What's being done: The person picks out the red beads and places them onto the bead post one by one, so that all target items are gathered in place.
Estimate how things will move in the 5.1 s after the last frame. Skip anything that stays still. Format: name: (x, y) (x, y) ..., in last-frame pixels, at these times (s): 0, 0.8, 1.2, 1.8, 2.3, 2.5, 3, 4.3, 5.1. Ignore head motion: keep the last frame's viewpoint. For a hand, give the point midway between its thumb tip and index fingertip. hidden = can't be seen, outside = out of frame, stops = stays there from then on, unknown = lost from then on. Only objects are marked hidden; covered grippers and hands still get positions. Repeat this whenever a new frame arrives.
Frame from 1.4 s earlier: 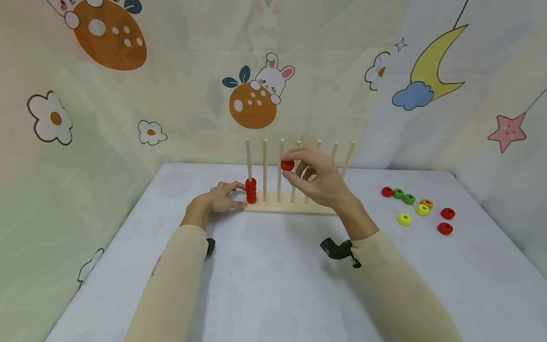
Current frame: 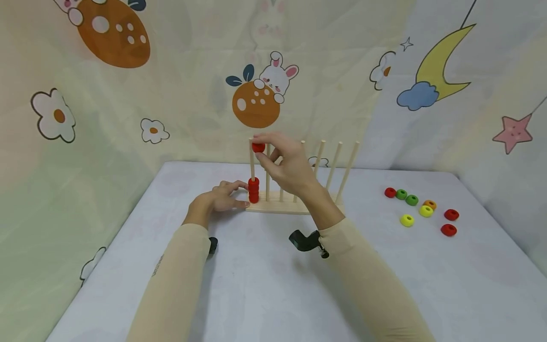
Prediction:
red bead: (258, 147) (253, 136) (250, 161) (253, 176) stops
right hand: (255, 148) (249, 137) (247, 138) (265, 144) (280, 155) (290, 160) (306, 171) (353, 197) (388, 201)

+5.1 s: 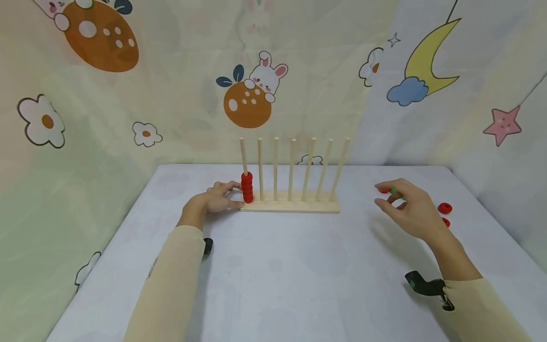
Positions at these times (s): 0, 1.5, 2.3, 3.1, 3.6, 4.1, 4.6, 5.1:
right hand: (380, 197) (429, 208) (439, 215) (445, 219) (447, 227) (444, 229) (444, 224) (440, 217)

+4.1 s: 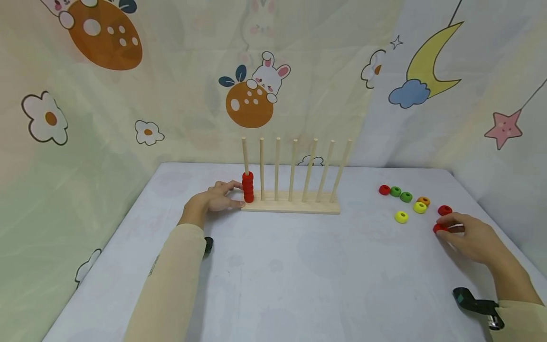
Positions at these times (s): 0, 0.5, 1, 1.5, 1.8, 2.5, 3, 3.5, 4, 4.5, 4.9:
red bead: (440, 229) (445, 226) (444, 219) (445, 211) (437, 207) (421, 196) (408, 188) (397, 182) (383, 178) (371, 171) (358, 165)
right hand: (444, 231) (445, 226) (440, 219) (438, 210) (434, 209) (421, 198) (407, 189) (395, 183) (379, 182) (369, 174) (354, 168)

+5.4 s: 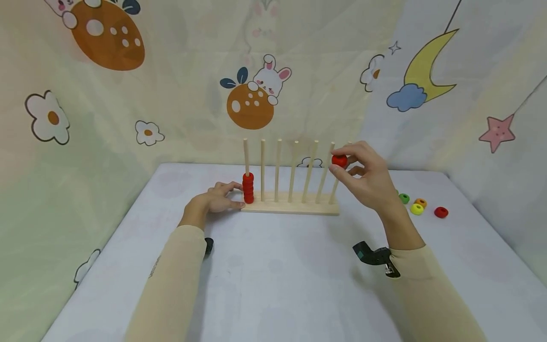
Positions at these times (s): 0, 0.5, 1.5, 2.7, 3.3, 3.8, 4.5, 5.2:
red bead: (339, 161) (320, 160) (283, 157) (251, 145) (247, 137) (247, 171) stops
right hand: (336, 163) (316, 163) (279, 161) (247, 147) (242, 139) (240, 140) (242, 150) (257, 172)

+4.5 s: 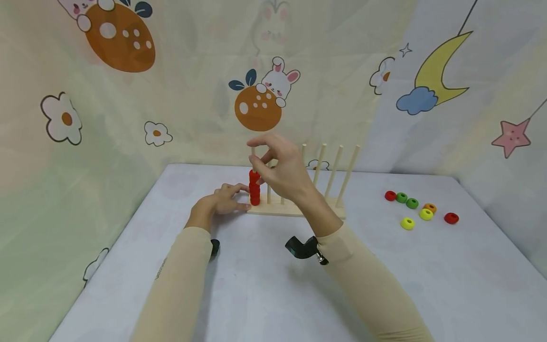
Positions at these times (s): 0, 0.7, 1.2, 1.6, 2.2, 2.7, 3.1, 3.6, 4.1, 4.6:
right hand: (251, 152) (265, 174) (281, 193) (293, 199) (319, 209) (335, 207) (351, 204) (367, 198) (380, 195) (385, 192)

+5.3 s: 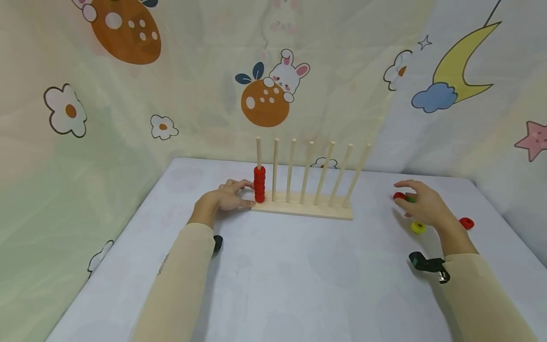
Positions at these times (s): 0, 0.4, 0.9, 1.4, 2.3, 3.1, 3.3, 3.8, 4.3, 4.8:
red bead: (399, 197) (399, 197) (392, 201) (385, 207) (383, 204) (369, 201) (363, 200) (345, 196) (320, 194) (305, 184)
right hand: (398, 194) (399, 197) (391, 204) (386, 208) (380, 205) (367, 202) (360, 202) (340, 198) (319, 196) (304, 187)

